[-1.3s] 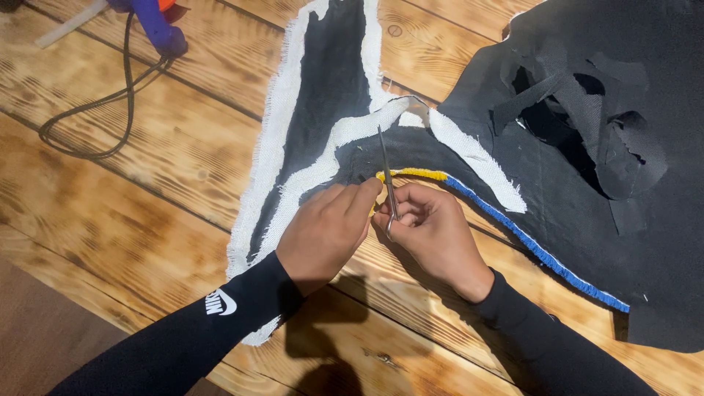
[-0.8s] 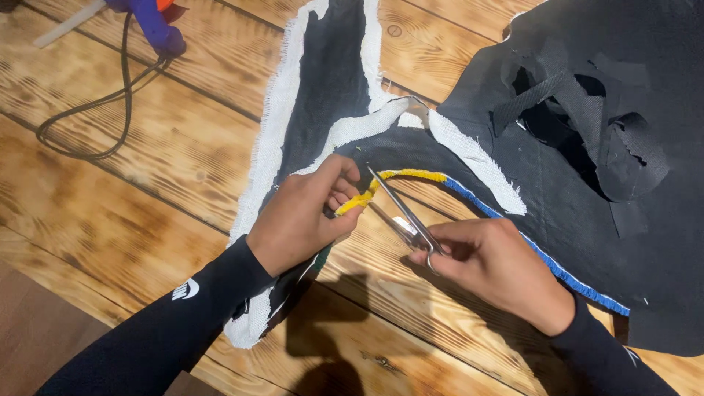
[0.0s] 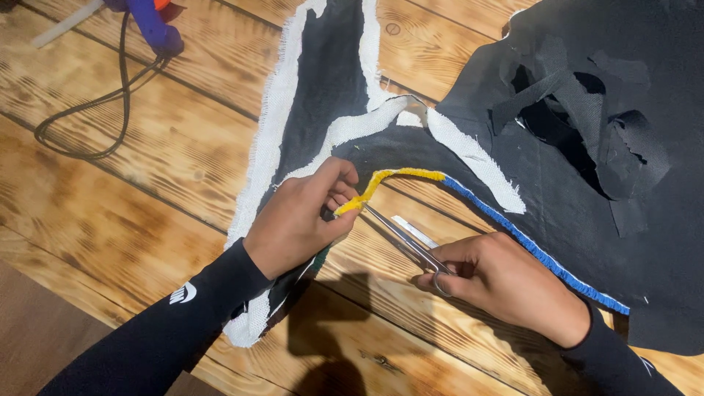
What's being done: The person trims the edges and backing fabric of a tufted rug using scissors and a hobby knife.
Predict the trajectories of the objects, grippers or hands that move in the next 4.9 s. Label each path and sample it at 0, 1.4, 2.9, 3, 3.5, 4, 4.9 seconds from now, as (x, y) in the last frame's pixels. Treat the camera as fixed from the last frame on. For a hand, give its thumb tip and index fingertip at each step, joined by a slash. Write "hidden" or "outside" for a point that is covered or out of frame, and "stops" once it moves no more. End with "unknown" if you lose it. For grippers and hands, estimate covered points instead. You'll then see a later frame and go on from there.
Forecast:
left hand: (354, 213)/(350, 182) (365, 217)/(366, 182) (365, 196)/(361, 199) (365, 197)/(360, 200) (366, 196)/(361, 200) (366, 193)/(361, 194) (364, 197)/(363, 190)

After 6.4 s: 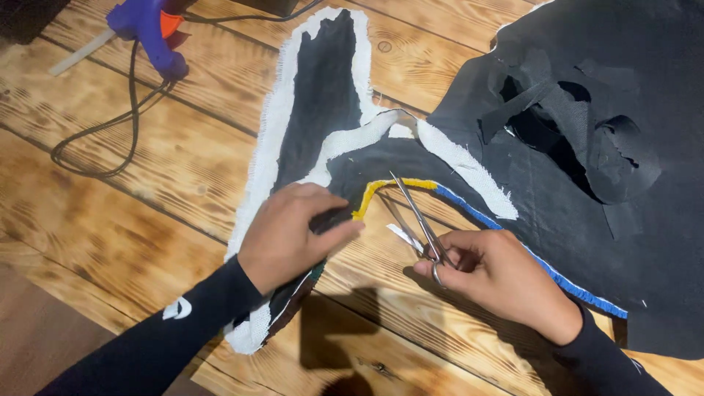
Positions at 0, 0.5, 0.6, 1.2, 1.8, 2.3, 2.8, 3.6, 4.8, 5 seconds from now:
small metal scissors: (420, 225) (390, 194) (390, 186) (381, 178) (382, 178) (377, 143) (351, 159) (354, 159) (401, 249) (399, 256)
tufted rug with black backing: (401, 158) (400, 155) (400, 156) (399, 153) (397, 154) (397, 142) (396, 142) (396, 145) (392, 156) (391, 156)
left hand: (355, 219)/(344, 207) (338, 240)/(354, 225) (338, 241)/(351, 227) (340, 235)/(343, 230) (343, 227)/(344, 200) (331, 201)/(334, 185) (334, 199)/(337, 187) (334, 205)/(338, 185) (346, 234)/(347, 198) (346, 231)/(347, 198)
right hand: (418, 270)/(434, 269) (382, 233)/(380, 225) (377, 224)/(377, 217) (365, 214)/(369, 207) (366, 211)/(370, 205) (370, 187)/(374, 170) (353, 194)/(358, 178) (355, 201)/(357, 180) (422, 291)/(418, 258) (424, 295)/(417, 267)

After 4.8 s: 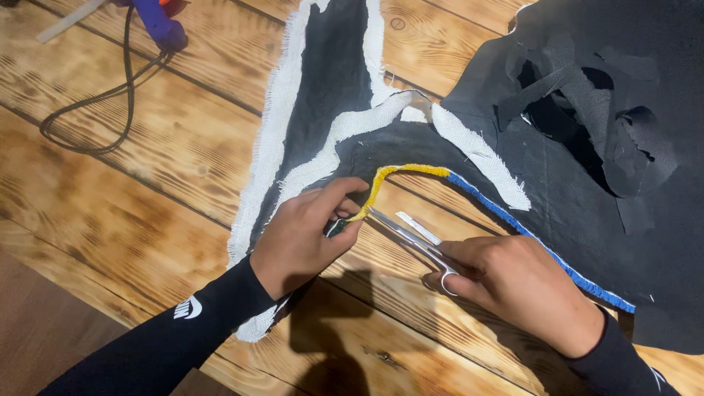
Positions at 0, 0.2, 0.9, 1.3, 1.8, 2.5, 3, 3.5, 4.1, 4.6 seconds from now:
small metal scissors: (416, 242) (413, 249) (407, 247) (404, 245) (403, 243) (426, 238) (455, 219) (407, 295) (398, 301) (398, 301)
left hand: (360, 224)/(363, 187) (360, 222)/(363, 187) (358, 221)/(364, 187) (357, 220)/(363, 186) (355, 219)/(362, 184) (360, 230)/(368, 178) (369, 217)/(385, 169) (359, 210)/(371, 159) (359, 206)/(363, 151) (361, 198)/(356, 174)
right hand: (438, 287)/(434, 251) (439, 290)/(432, 261) (435, 288)/(436, 267) (427, 286)/(442, 266) (426, 284)/(440, 269) (433, 280)/(462, 264) (452, 259)/(465, 250) (431, 322)/(416, 300) (371, 207)/(373, 194) (486, 146)/(492, 148)

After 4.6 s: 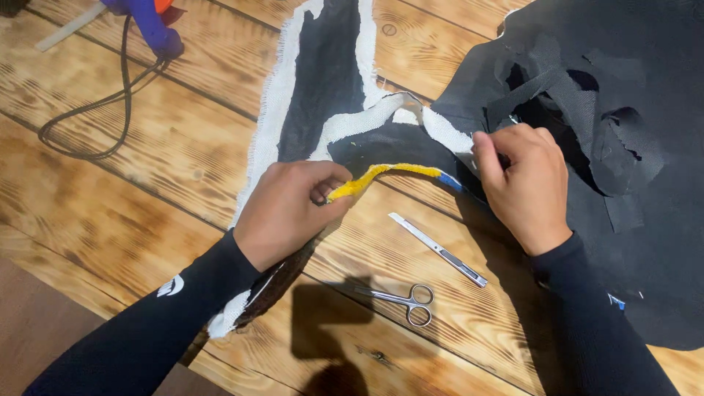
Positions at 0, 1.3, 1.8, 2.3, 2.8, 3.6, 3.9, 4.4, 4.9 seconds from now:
left hand: (353, 197)/(348, 173) (353, 194)/(351, 180) (352, 207)/(353, 189) (352, 211)/(351, 187) (353, 213)/(350, 188) (362, 211)/(361, 181) (356, 225)/(358, 180) (339, 248)/(331, 202) (315, 269)/(301, 231)
right hand: (473, 145)/(480, 147) (446, 158)/(446, 143) (372, 197)/(369, 182) (365, 213)/(370, 202) (383, 207)/(389, 201) (392, 196)/(391, 183) (372, 207)/(373, 195) (350, 227)/(350, 212) (359, 250)/(355, 237)

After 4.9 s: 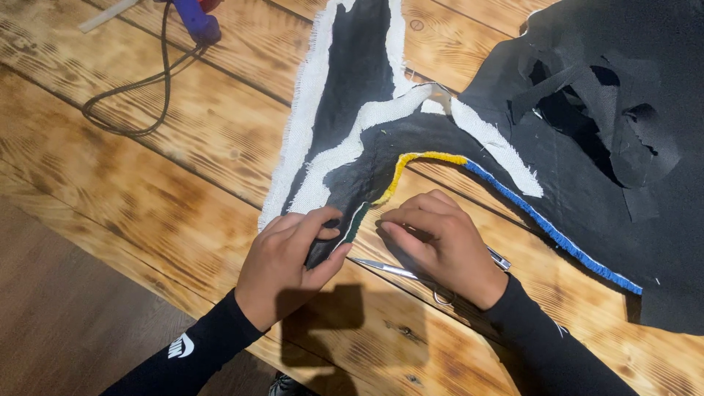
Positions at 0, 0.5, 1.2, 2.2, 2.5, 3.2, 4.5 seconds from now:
slim metal hobby knife: (496, 259) (496, 259) (496, 259) (321, 392) outside (299, 385) (279, 381)
tufted rug with black backing: (432, 134) (432, 136) (426, 149) (414, 148) (414, 149) (403, 146) (403, 147)
left hand: (346, 249)/(335, 214) (308, 229)/(291, 193) (312, 320)/(298, 231) (289, 272)/(292, 266) (305, 267)/(311, 260) (308, 274)/(315, 267) (310, 277)/(318, 271)
right hand: (387, 233)/(384, 221) (401, 282)/(389, 261) (458, 248)/(468, 229) (344, 339)/(341, 353) (347, 336)/(336, 346) (342, 328)/(330, 334) (326, 323)/(306, 326)

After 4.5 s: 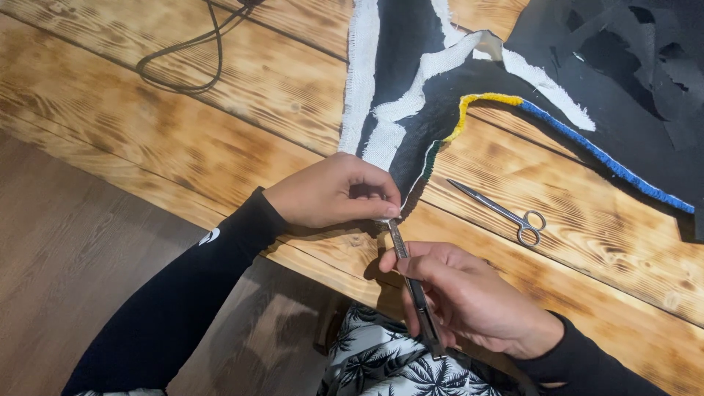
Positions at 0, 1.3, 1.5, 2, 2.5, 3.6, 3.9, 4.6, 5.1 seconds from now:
slim metal hobby knife: (415, 286) (385, 286) (384, 286) (379, 292) (371, 283) (356, 282) (372, 291) (384, 297) (471, 265)
tufted rug with black backing: (487, 77) (485, 75) (483, 74) (479, 73) (478, 73) (477, 74) (478, 73) (474, 76) (474, 85)
left hand: (393, 216)/(394, 214) (386, 215)/(389, 210) (382, 222)/(386, 214) (376, 226)/(388, 205) (370, 225)/(382, 203) (368, 222)/(379, 199) (371, 219)/(379, 198) (382, 220)/(384, 195) (368, 222)/(380, 217)
right hand: (408, 260)/(384, 268) (387, 255)/(366, 262) (387, 256)/(370, 265) (377, 266)/(364, 288) (371, 253)/(356, 277) (360, 252)/(351, 278) (370, 256)/(360, 286) (387, 254)/(377, 283) (493, 237)/(507, 225)

